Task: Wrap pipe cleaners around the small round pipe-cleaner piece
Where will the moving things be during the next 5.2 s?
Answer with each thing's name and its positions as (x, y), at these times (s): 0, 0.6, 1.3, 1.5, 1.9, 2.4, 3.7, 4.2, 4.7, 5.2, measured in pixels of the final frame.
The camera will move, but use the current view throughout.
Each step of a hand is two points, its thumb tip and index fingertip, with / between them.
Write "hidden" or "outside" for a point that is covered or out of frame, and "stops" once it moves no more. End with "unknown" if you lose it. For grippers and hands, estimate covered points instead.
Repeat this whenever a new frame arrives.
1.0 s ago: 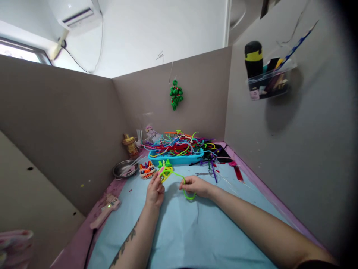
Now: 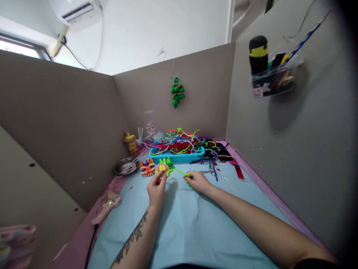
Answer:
round pink and yellow pipe-cleaner piece: (162, 170) (167, 173) (175, 175) (175, 176) (177, 176) (176, 175) (170, 171) (169, 171) (174, 174) (175, 175)
lime green pipe cleaner: (180, 172) (185, 164) (187, 179) (188, 180) (189, 180) (188, 177) (175, 183) (173, 185) (179, 186) (181, 195)
left hand: (167, 176)/(164, 171) (168, 175)/(165, 171) (176, 179)/(174, 174) (177, 179)/(175, 175) (179, 180)/(177, 175) (177, 179)/(176, 175) (174, 179)/(172, 175) (173, 178)/(171, 174) (178, 182)/(177, 176) (179, 184)/(180, 179)
right hand: (186, 178)/(185, 180) (187, 174)/(188, 175) (190, 176)/(189, 176) (190, 177)/(189, 178) (185, 180)/(187, 180) (182, 183)/(182, 178) (178, 194)/(175, 189) (178, 184)/(180, 188) (183, 177)/(186, 177) (180, 181)/(181, 181)

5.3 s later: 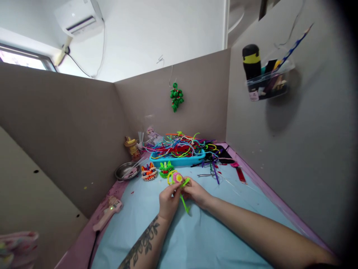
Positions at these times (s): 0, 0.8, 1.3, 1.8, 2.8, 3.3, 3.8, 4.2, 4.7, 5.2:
round pink and yellow pipe-cleaner piece: (177, 179) (174, 178) (172, 176) (170, 176) (180, 179) (178, 179) (179, 179) (179, 179) (180, 179) (177, 178)
lime green pipe cleaner: (183, 199) (187, 197) (188, 197) (180, 198) (194, 206) (194, 204) (196, 203) (198, 205) (201, 198) (193, 201)
left hand: (181, 190)/(183, 184) (178, 187)/(179, 183) (176, 184)/(175, 180) (172, 181)/(169, 177) (181, 186)/(178, 180) (181, 186)/(178, 181) (182, 187)/(180, 182) (182, 187)/(180, 183) (179, 183)/(179, 179) (177, 183)/(177, 179)
right hand: (181, 188)/(182, 184) (184, 194)/(184, 187) (182, 191)/(177, 187) (181, 197)/(176, 198) (182, 182)/(186, 188) (182, 183)/(183, 186) (182, 182)/(184, 186) (182, 183)/(185, 187) (182, 184)/(185, 187) (179, 192)/(176, 192)

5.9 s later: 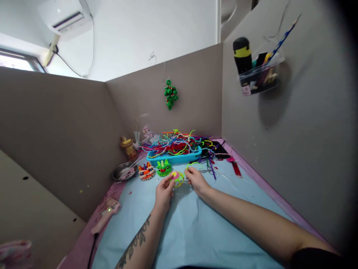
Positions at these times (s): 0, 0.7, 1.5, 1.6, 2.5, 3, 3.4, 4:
lime green pipe cleaner: (183, 177) (184, 169) (173, 169) (169, 168) (168, 170) (166, 171) (165, 172) (167, 171)
left hand: (175, 181)/(174, 176) (178, 182)/(173, 172) (173, 181)/(172, 174) (174, 181)/(170, 174) stops
right hand: (184, 170)/(186, 175) (180, 177)/(180, 182) (181, 180)/(182, 181) (181, 178)/(182, 176) (181, 178)/(181, 181) (179, 179)/(182, 184) stops

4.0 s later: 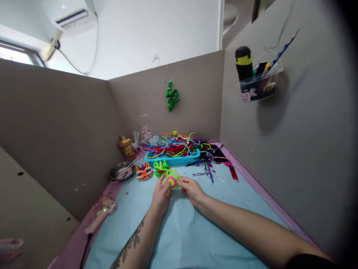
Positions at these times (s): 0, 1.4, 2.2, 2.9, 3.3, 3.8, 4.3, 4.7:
lime green pipe cleaner: (166, 172) (173, 175) (179, 172) (184, 172) (184, 172) (180, 180) (180, 175) (180, 174)
right hand: (177, 182)/(178, 185) (180, 180)/(179, 178) (179, 177)/(180, 182) (179, 186)/(175, 184) (178, 188)/(175, 186) (180, 183)/(177, 180) (186, 176)/(181, 171) (185, 176)/(185, 179)

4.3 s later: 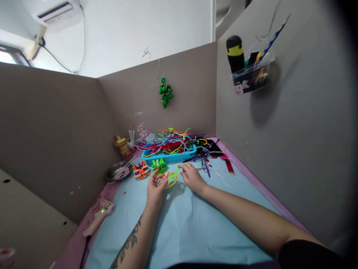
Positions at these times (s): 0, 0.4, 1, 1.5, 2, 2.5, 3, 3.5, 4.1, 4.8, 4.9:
lime green pipe cleaner: (176, 173) (177, 171) (179, 165) (175, 170) (176, 174) (177, 174) (176, 179) (173, 177) (172, 180) (174, 191) (174, 191)
left hand: (167, 180)/(159, 170) (164, 178)/(157, 170) (168, 179)/(160, 171) (167, 179)/(160, 171) (168, 180)/(161, 171) (169, 181)/(162, 172) (169, 181)/(162, 173) (167, 180)/(160, 174) (166, 178)/(159, 174) (172, 183)/(165, 174) (173, 183)/(165, 174)
right hand: (182, 173)/(178, 168) (182, 173)/(182, 175) (183, 162)/(183, 163) (179, 166)/(181, 168) (180, 168)/(182, 169) (181, 169)/(181, 169) (177, 178)/(180, 179) (172, 181)/(175, 187) (173, 188)/(177, 190) (178, 177)/(175, 178) (178, 177)/(176, 179)

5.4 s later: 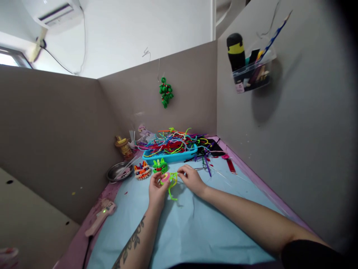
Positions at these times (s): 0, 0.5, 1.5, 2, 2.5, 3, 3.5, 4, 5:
lime green pipe cleaner: (170, 190) (170, 184) (172, 198) (182, 199) (184, 199) (185, 166) (180, 165) (177, 183) (176, 178)
left hand: (169, 180)/(161, 174) (168, 180)/(160, 174) (171, 181)/(162, 175) (172, 182)/(164, 175) (172, 182)/(163, 175) (172, 182)/(164, 175) (170, 181)/(163, 177) (173, 183)/(166, 177) (175, 184)/(170, 175)
right hand: (180, 175)/(178, 175) (170, 196)/(172, 190) (176, 178)/(177, 181) (175, 177)/(176, 181) (175, 177)/(176, 181) (173, 179)/(174, 182) (175, 177)/(176, 179) (176, 175)/(178, 181) (176, 175)/(176, 178)

